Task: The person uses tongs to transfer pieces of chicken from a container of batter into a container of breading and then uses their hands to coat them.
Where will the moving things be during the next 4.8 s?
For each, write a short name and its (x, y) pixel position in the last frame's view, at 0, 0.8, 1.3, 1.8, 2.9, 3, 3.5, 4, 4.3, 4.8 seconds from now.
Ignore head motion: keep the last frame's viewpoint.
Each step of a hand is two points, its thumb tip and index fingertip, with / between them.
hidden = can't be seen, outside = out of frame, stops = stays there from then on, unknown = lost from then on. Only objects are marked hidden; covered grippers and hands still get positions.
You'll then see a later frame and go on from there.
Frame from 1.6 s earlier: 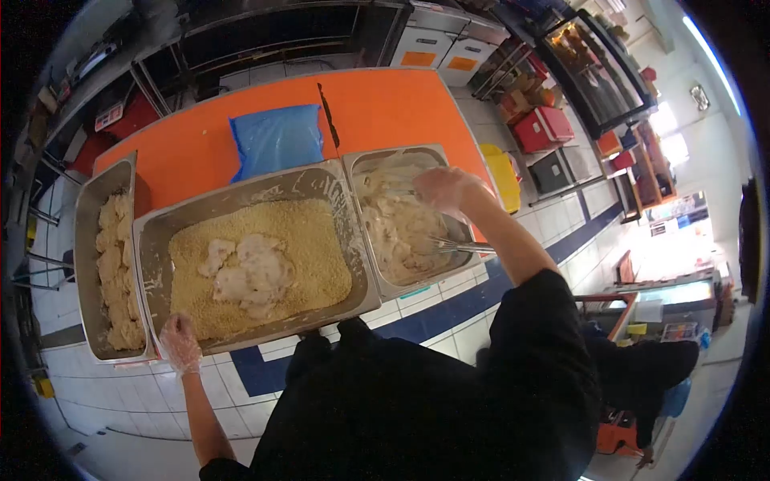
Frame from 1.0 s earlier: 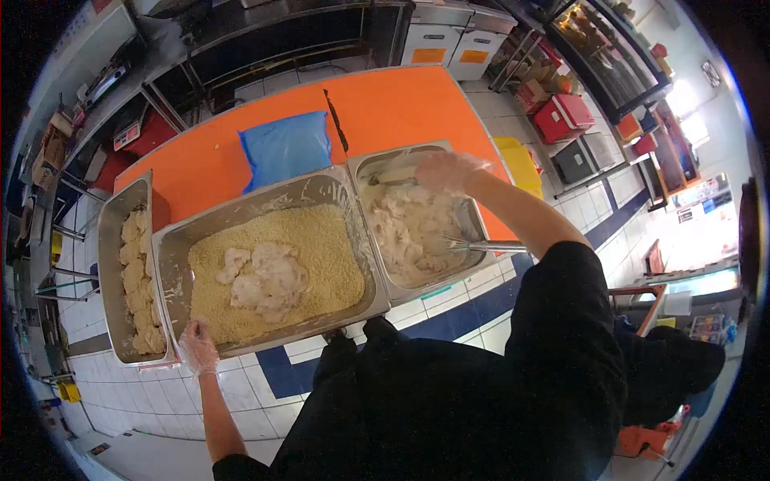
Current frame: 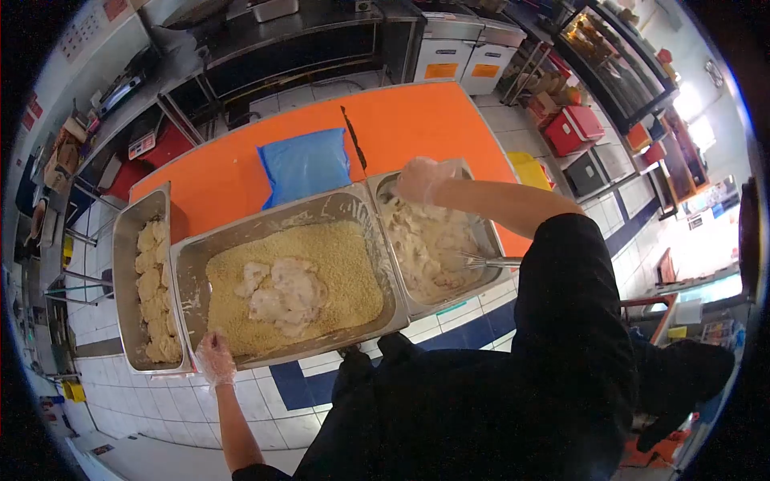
metal tongs: (395, 192) (484, 216) (469, 235) (468, 226) (479, 255) (481, 254) (450, 227) (350, 250) (458, 218) (460, 215)
battered chicken piece: hidden (435, 219) (436, 245) (434, 243) (439, 239) (438, 233) (396, 198) (269, 277) stops
right hand: (419, 198)/(415, 193) (512, 226)/(514, 218) (496, 246)/(504, 239) (491, 222)/(494, 216) (490, 273)/(488, 269) (494, 266)/(494, 273) (471, 255)/(472, 243) (369, 267)/(364, 245) (480, 231)/(477, 225) (475, 227)/(471, 220)

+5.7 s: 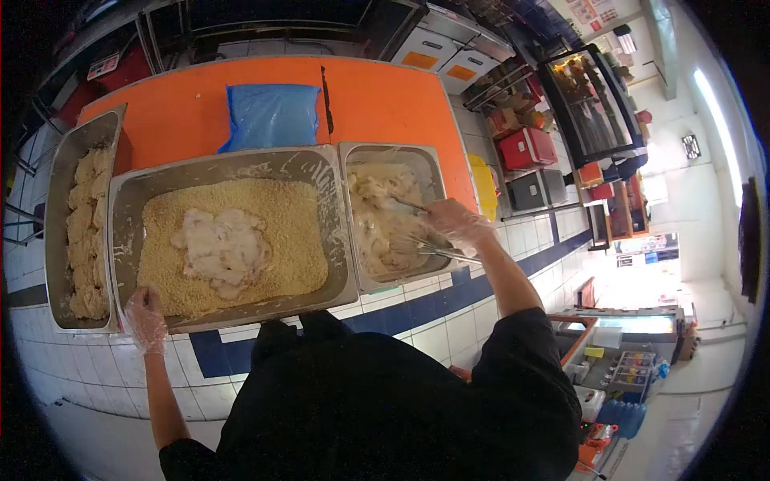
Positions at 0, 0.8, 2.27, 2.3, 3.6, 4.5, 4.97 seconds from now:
metal tongs: (415, 210) (401, 235) (317, 239) (334, 227) (408, 244) (460, 212) (415, 258)
battered chicken piece: hidden (367, 215) (187, 275) stops
left hand: (148, 291)/(147, 293) (150, 291)/(149, 293) (137, 294)/(127, 275) stops
right hand: (426, 227)/(434, 223) (413, 260)/(418, 252) (353, 262)/(342, 244) (372, 256)/(360, 237) (426, 251)/(427, 244) (481, 226)/(495, 223) (429, 271)/(434, 253)

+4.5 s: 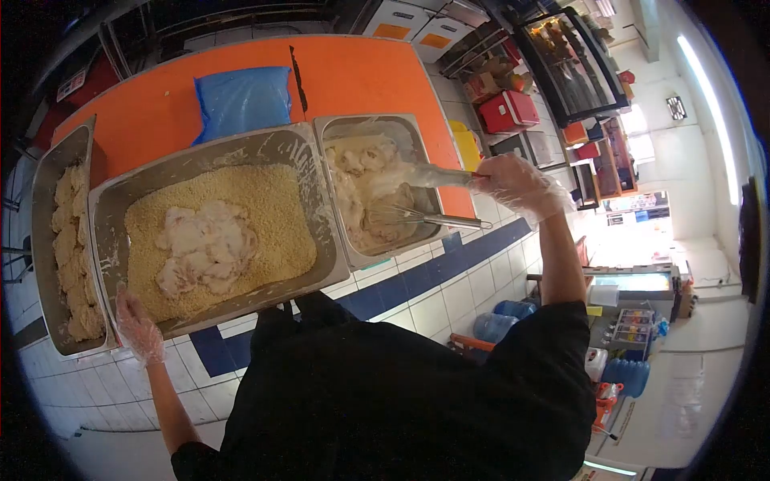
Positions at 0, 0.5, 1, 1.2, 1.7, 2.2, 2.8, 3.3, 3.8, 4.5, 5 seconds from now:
metal tongs: (445, 177) (404, 228) (405, 189) (406, 195) (448, 181) (406, 204) (442, 183) (268, 170) (398, 214) (382, 219) (423, 182)
battered chicken piece: hidden hidden hidden hidden (393, 172) (356, 188) (386, 158) (214, 161) (216, 204) stops
right hand: (469, 189)/(483, 185) (419, 240)/(423, 221) (427, 194)/(413, 189) (441, 202)/(420, 195) (462, 197)/(469, 201) (426, 216)/(422, 225) (465, 204)/(463, 217) (306, 193)/(310, 185) (421, 224)/(426, 223) (412, 220)/(411, 215) (444, 191)/(446, 180)

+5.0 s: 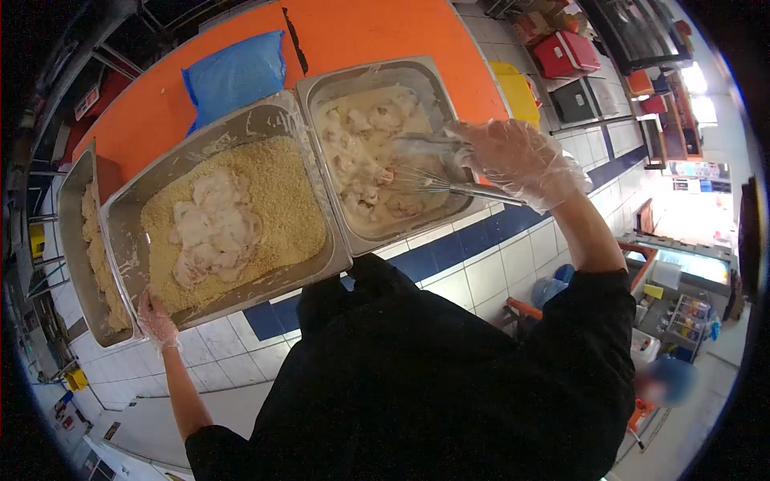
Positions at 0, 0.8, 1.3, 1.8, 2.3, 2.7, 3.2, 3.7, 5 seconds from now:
metal tongs: (433, 147) (396, 180) (439, 124) (432, 162) (361, 157) (379, 168) (390, 180) (422, 175) (426, 212)
battered chicken piece: hidden hidden (385, 114) (388, 149) (315, 97) (253, 205) stops
right hand: (463, 158)/(467, 141) (441, 185)/(433, 174) (476, 135)/(448, 119) (452, 180)/(450, 174) (388, 205)/(393, 172) (404, 205)/(407, 171) (406, 206)/(414, 194) (456, 201)/(453, 188) (450, 223)/(445, 209)

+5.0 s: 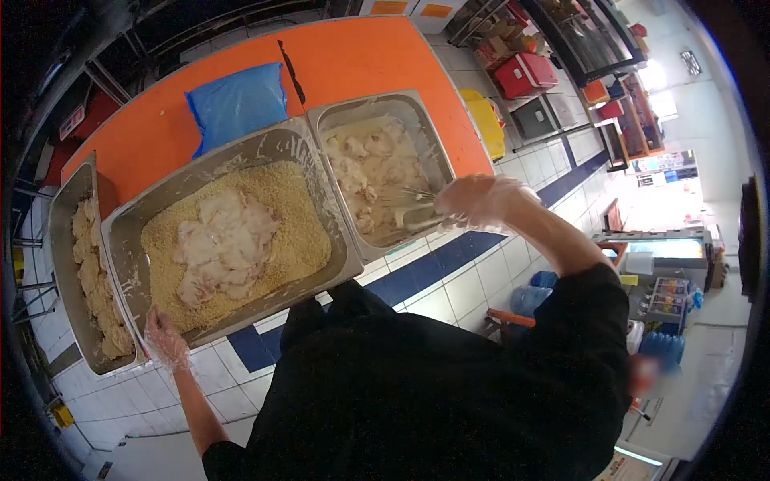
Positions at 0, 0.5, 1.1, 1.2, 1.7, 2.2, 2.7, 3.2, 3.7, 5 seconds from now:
metal tongs: (427, 215) (415, 213) (403, 197) (396, 201) (389, 190) (422, 168) (414, 183) (415, 178) (423, 171) (337, 171)
battered chicken piece: hidden hidden hidden hidden hidden hidden hidden (373, 151) (378, 146) (282, 133)
right hand: (448, 221)/(442, 212) (439, 218)/(443, 211) (418, 212)/(416, 195) (417, 225)/(420, 211) (408, 211)/(414, 197) (444, 187)/(449, 178) (434, 201)/(429, 183) (424, 195)/(430, 182) (436, 196)/(442, 201) (366, 206)/(368, 208)

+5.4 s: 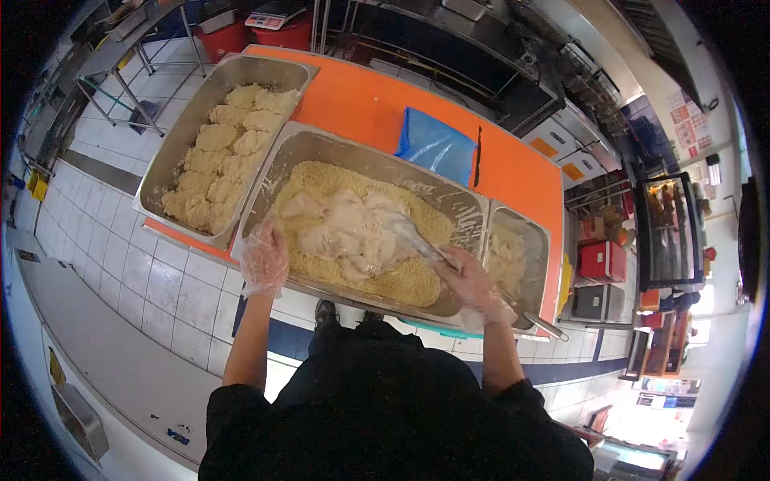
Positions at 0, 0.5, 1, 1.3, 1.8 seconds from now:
metal tongs: (427, 250) (518, 305) (515, 315) (535, 318) (544, 312)
left hand: (275, 232)/(274, 217) (277, 224)/(274, 211) (270, 222)/(261, 206) (338, 209)/(335, 197) (455, 277)/(446, 251)
right hand: (441, 262)/(441, 254) (523, 315)/(527, 316) (529, 322)/(533, 327) (563, 311)/(559, 313) (456, 295)/(444, 287)

